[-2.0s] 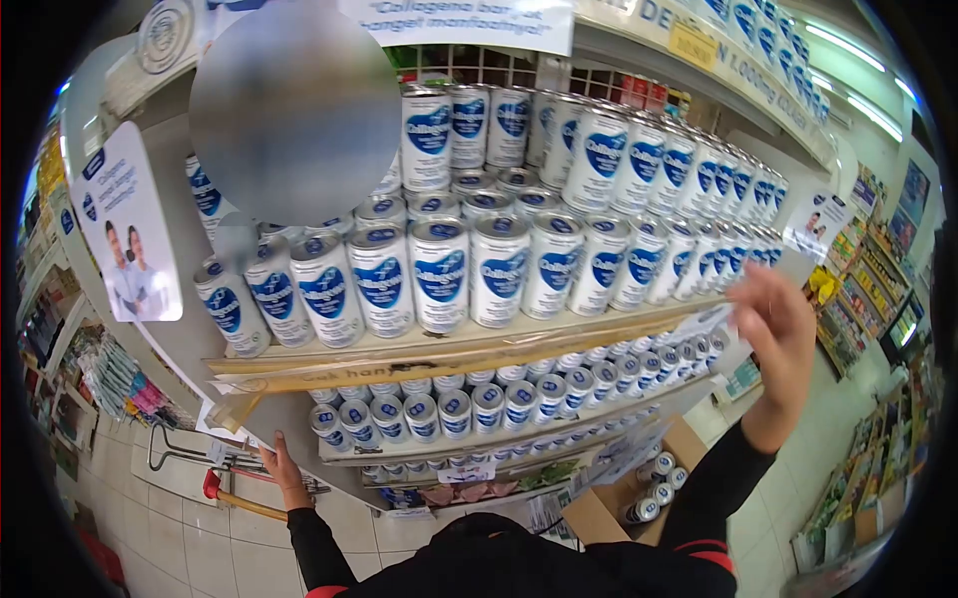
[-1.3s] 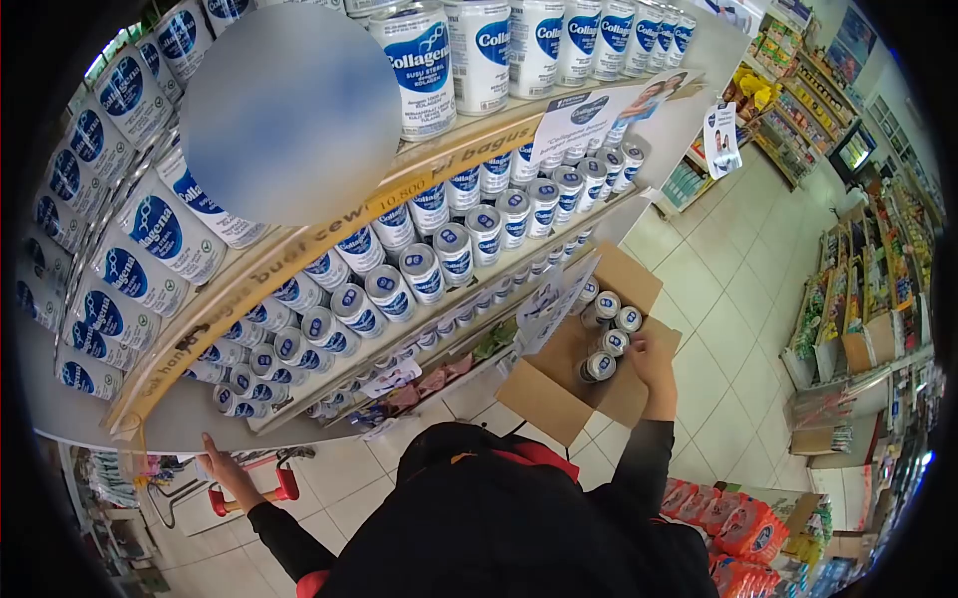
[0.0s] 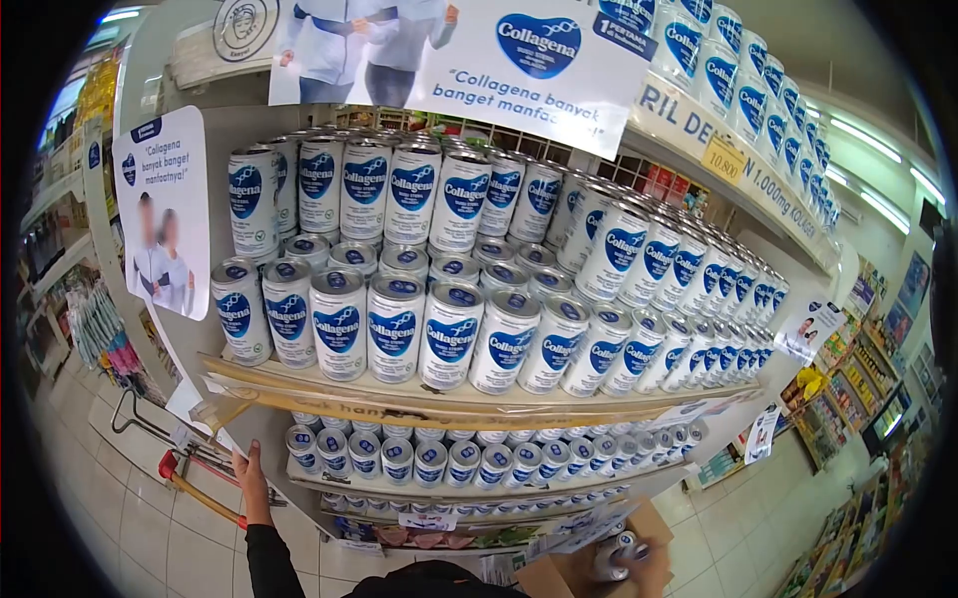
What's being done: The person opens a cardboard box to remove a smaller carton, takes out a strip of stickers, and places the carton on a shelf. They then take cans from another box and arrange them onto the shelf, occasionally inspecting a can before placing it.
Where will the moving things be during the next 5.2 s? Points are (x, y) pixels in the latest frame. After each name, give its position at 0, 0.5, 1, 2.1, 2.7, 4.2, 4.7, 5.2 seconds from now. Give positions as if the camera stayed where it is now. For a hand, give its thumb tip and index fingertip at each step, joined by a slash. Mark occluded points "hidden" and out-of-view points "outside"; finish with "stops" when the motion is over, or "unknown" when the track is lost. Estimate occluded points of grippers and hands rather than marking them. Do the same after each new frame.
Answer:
white and blue Collagena can: (614, 559) (584, 246) (525, 198) (513, 208) stops
white and blue Collagena can: (619, 569) (619, 569) (619, 569) (619, 569) (619, 569) (584, 564) (587, 555) (603, 559)
right hand: (620, 561)/(642, 543) (612, 276)/(641, 212) (532, 192)/(527, 148) (521, 201)/(498, 159) (707, 451)/(698, 425) (591, 561)/(608, 555) (592, 539)/(596, 549) (594, 564)/(614, 548)

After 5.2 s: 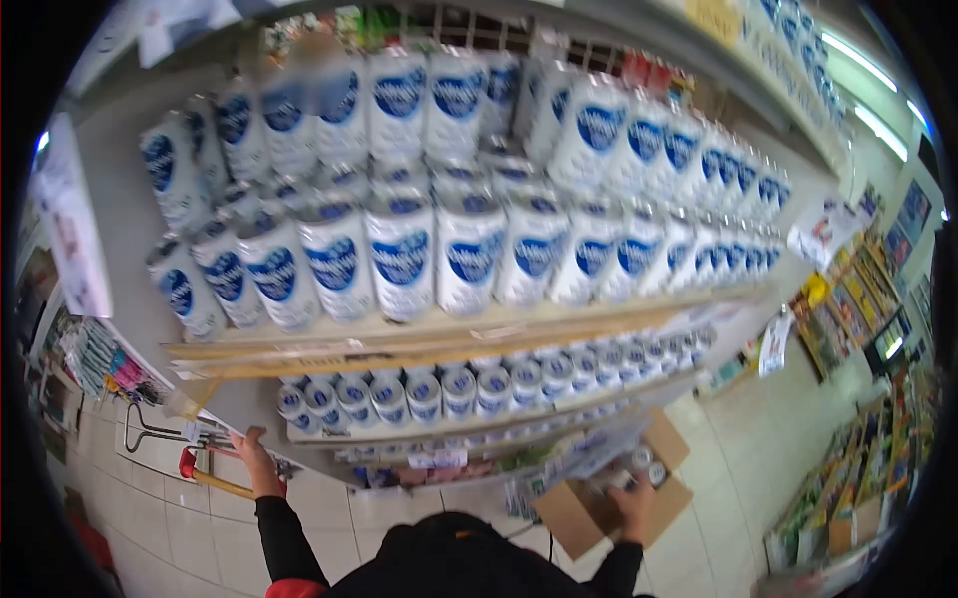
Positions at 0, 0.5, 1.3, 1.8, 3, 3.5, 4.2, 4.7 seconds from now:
white and blue Collagena can: (620, 481) (660, 257) (505, 89) (507, 103) stops
right hand: (611, 488)/(631, 469) (672, 311)/(720, 203) (527, 84)/(505, 22) (515, 95)/(504, 50) (713, 281)/(727, 207) (656, 478)/(669, 466) (642, 476)/(654, 470) (636, 478)/(648, 472)

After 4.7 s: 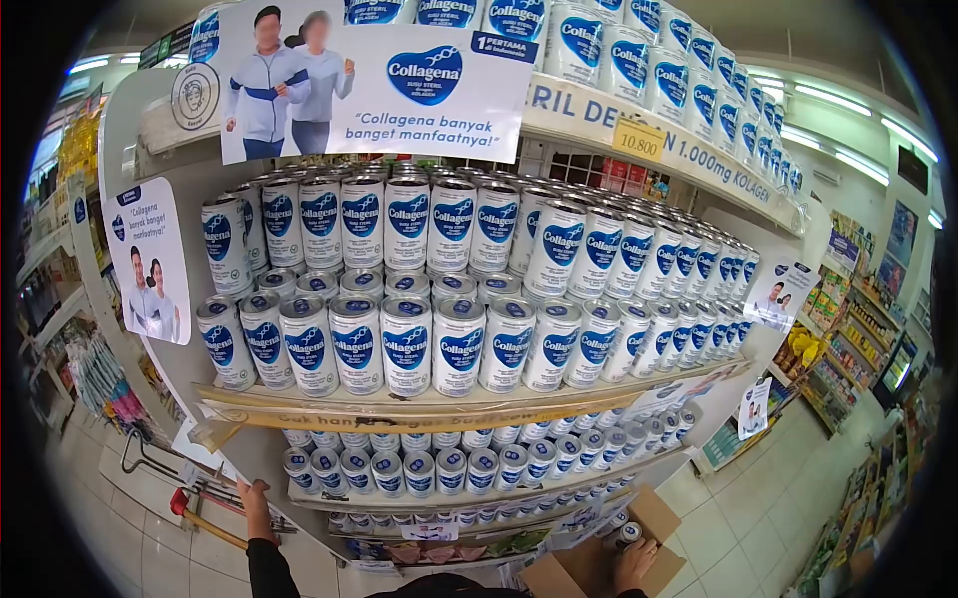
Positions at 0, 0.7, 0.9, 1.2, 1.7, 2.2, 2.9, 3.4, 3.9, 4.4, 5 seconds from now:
white and blue Collagena can: (641, 549) (638, 555) (657, 541) (661, 448) (254, 251) hidden hidden hidden (275, 240) stops
left hand: (262, 486)/(255, 466) (261, 484)/(254, 468) (265, 488)/(258, 468) (268, 488)/(253, 463) (270, 487)/(253, 458) (269, 486)/(253, 457) (272, 488)/(257, 460) (272, 488)/(257, 463) (264, 486)/(265, 484) (257, 489)/(254, 488) (267, 490)/(262, 480)
right hand: (626, 550)/(638, 543) (625, 553)/(635, 549) (655, 532)/(680, 524) (661, 479)/(705, 440) (311, 275)/(303, 190) (264, 225)/(274, 182) (268, 222)/(269, 191) (264, 237)/(248, 194) (655, 485)/(666, 466) (629, 536)/(637, 515) (608, 542)/(628, 522)

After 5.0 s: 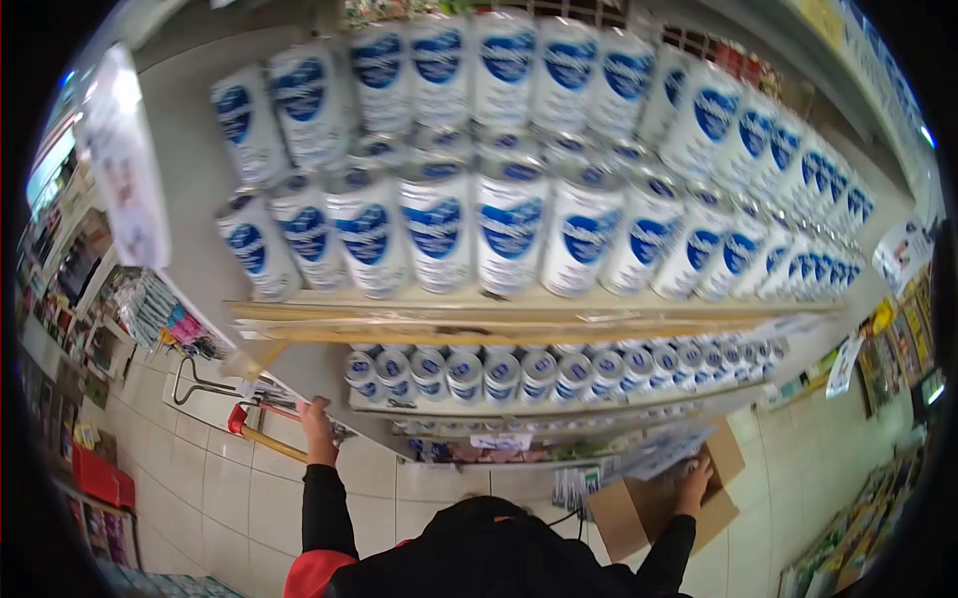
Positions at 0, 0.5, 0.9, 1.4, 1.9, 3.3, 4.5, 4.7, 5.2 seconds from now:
white and blue Collagena can: (692, 471) (797, 404) (406, 84) (352, 81) (364, 91) stops
left hand: (325, 403)/(320, 392) (330, 402)/(319, 378) (325, 403)/(314, 378) (327, 402)/(309, 370) (329, 402)/(312, 371) (326, 402)/(313, 376) (331, 409)/(322, 390) (329, 404)/(325, 395) (321, 398)/(318, 391)
right hand: (674, 474)/(698, 455) (798, 423)/(833, 414) (386, 125)/outside (301, 63)/(356, 6) (311, 57)/(353, 23) (325, 53)/(355, 28) (735, 493)/(738, 489) (697, 492)/(710, 481) (681, 450)/(692, 430)

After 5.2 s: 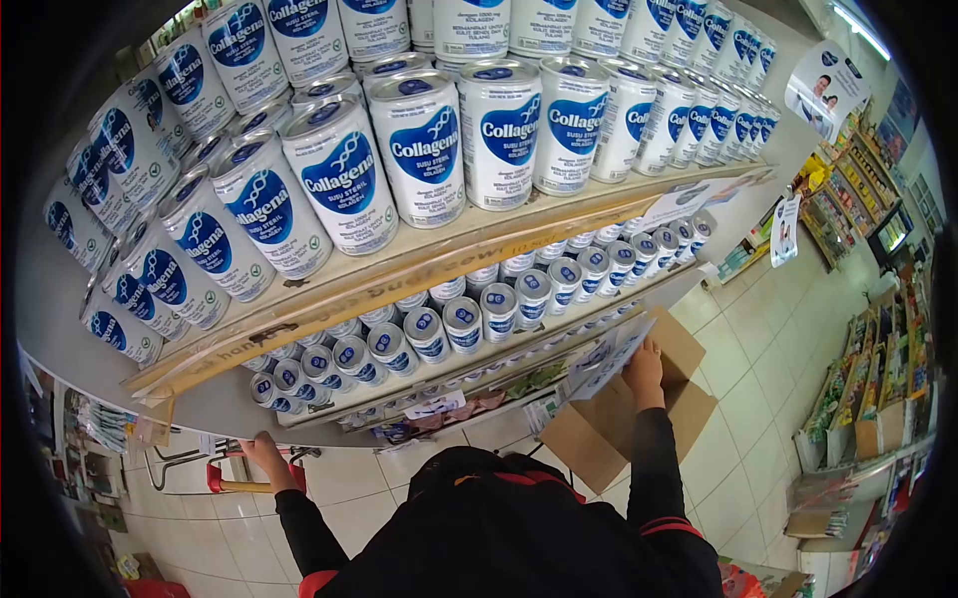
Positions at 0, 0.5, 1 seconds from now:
white and blue Collagena can: (647, 360) (655, 366) (663, 373)
right hand: (628, 359)/(632, 335) (625, 362)/(633, 348) (645, 368)/(671, 359)

